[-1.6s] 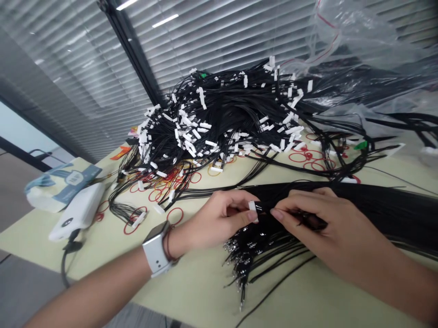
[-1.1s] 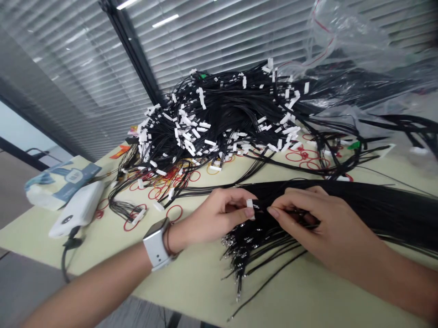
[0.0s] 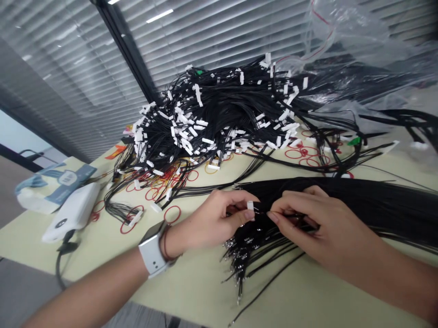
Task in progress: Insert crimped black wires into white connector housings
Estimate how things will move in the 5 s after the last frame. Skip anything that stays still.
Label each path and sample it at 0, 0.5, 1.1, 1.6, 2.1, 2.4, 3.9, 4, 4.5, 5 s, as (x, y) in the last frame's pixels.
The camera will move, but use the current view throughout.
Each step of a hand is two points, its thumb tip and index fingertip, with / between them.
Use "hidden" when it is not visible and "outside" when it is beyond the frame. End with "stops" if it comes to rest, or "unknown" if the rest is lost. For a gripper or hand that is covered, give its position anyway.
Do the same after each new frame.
black wire harness with wide white connector: (257, 209) (258, 210) (259, 207) (259, 204) (261, 206) (250, 190) (251, 195) stops
crimped black wire: (269, 214) (269, 211) (266, 209) (269, 203) (269, 201) hidden hidden hidden hidden hidden
left hand: (258, 212)/(262, 214) (259, 213)/(263, 214) (260, 212)/(262, 211) (262, 208)/(262, 207) (259, 212)/(263, 212) (251, 192)/(251, 195) (255, 199)/(255, 194) (255, 199)/(256, 195) stops
right hand: (276, 213)/(275, 226) (274, 211)/(273, 219) (272, 208)/(268, 213) (272, 200)/(271, 206) (274, 196)/(274, 204) (285, 215)/(266, 203) (282, 191)/(282, 199) (282, 192)/(283, 201) (286, 196)/(285, 203) (284, 197)/(282, 206)

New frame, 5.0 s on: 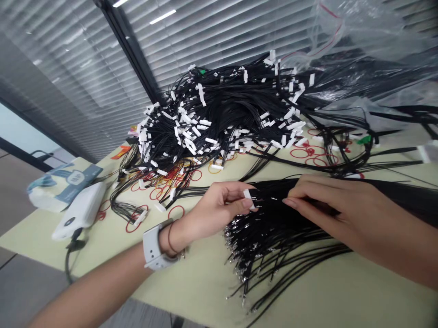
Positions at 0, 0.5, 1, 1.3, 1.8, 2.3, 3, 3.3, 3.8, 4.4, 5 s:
black wire harness with wide white connector: (256, 198) (257, 201) (257, 202) (258, 203) (259, 204) (259, 205) (260, 205) (260, 205) (260, 206) (262, 207) (266, 212)
crimped black wire: (283, 200) (284, 199) (284, 203) (279, 206) (280, 203) (280, 202) (279, 205) (279, 206) (279, 208) (276, 208) (275, 212)
left hand: (258, 202)/(260, 198) (260, 205)/(264, 204) (261, 206)/(264, 204) (261, 207)/(263, 205) (263, 208)/(265, 206) (264, 208)/(266, 207) (265, 209)/(266, 207) (263, 212)/(265, 208) (264, 211)/(266, 207) (267, 215)/(270, 211) (270, 219)/(273, 216)
right hand: (290, 198)/(287, 207) (295, 196)/(294, 205) (293, 203)/(288, 211) (285, 207)/(284, 214) (282, 202)/(281, 209) (283, 204)/(283, 209) (284, 204)/(282, 212) (285, 206)/(283, 214) (282, 208)/(282, 218) (280, 209)/(280, 217) (278, 210)/(278, 218)

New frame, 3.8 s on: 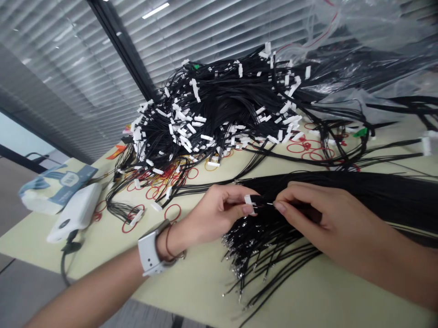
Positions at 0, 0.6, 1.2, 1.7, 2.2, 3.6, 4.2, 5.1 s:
crimped black wire: (274, 204) (272, 205) (270, 208) (283, 193) (270, 203) (287, 206) (273, 202) (272, 206)
left hand: (260, 207)/(262, 203) (263, 211)/(266, 207) (266, 215)/(269, 212) (258, 199)/(260, 195) (259, 202)/(263, 197) (256, 195)/(261, 187) (260, 198)/(264, 189) (267, 209)/(271, 200)
right hand: (278, 204)/(278, 214) (275, 205)/(276, 213) (274, 206)/(274, 214) (297, 192)/(283, 191) (285, 203)/(271, 206) (297, 200)/(289, 206) (285, 200)/(276, 195) (292, 207)/(275, 209)

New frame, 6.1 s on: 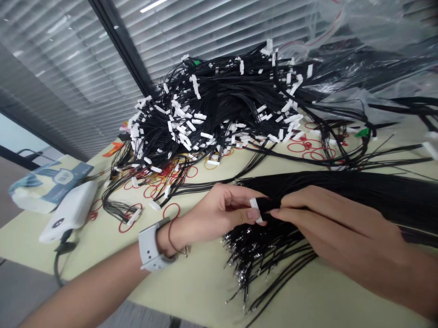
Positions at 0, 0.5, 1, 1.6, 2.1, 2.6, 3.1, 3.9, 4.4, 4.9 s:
black wire harness with wide white connector: (263, 207) (255, 193) (251, 189) (252, 191) (254, 193) (254, 193) (260, 202) (263, 204) stops
crimped black wire: hidden hidden (277, 200) (275, 200) (277, 195) (277, 200) (275, 205) (278, 211) (280, 213) (282, 212)
left hand: (268, 214)/(274, 205) (259, 196)/(262, 187) (252, 191)/(256, 184) (254, 192)/(258, 186) (257, 196)/(261, 187) (258, 196)/(262, 188) (266, 206)/(269, 197) (268, 212)/(272, 202) (270, 210)/(276, 201) (269, 207)/(274, 199)

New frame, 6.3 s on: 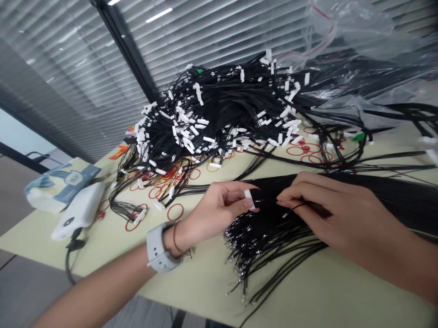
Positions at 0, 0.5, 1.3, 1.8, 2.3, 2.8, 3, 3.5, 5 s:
black wire harness with wide white connector: (258, 198) (260, 201) (273, 178) (412, 70) hidden hidden hidden hidden hidden
crimped black wire: (293, 208) (284, 210) hidden hidden hidden hidden hidden hidden hidden
left hand: (261, 200)/(262, 193) (263, 204)/(267, 195) (261, 165)/(254, 171) outside/(353, 155) (423, 233)/(347, 159) (421, 223)/(357, 150) outside/(380, 120) unknown
right hand: (291, 198)/(281, 203) (286, 200)/(277, 206) (274, 188)/(270, 162) (408, 45)/(369, 80) unknown

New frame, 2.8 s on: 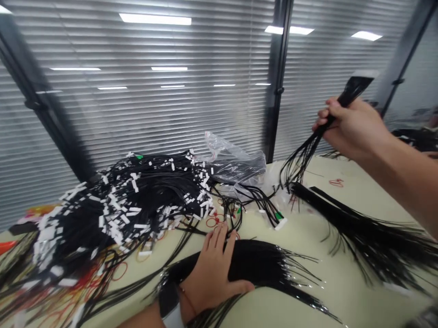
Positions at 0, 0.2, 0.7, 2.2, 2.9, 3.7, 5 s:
black wire harness with wide white connector: (316, 137) (307, 136) (214, 171) hidden hidden hidden hidden
black wire harness with small white connector: hidden hidden hidden (179, 251) (179, 251) (187, 249) (174, 262)
left hand: (256, 288)/(237, 232) (251, 257)/(236, 219) (153, 184)/(180, 175) (31, 209)/(12, 227) outside/(55, 322) unknown
right hand: (323, 107)/(325, 106) (317, 104)/(321, 101) (230, 115)/(228, 116) unknown

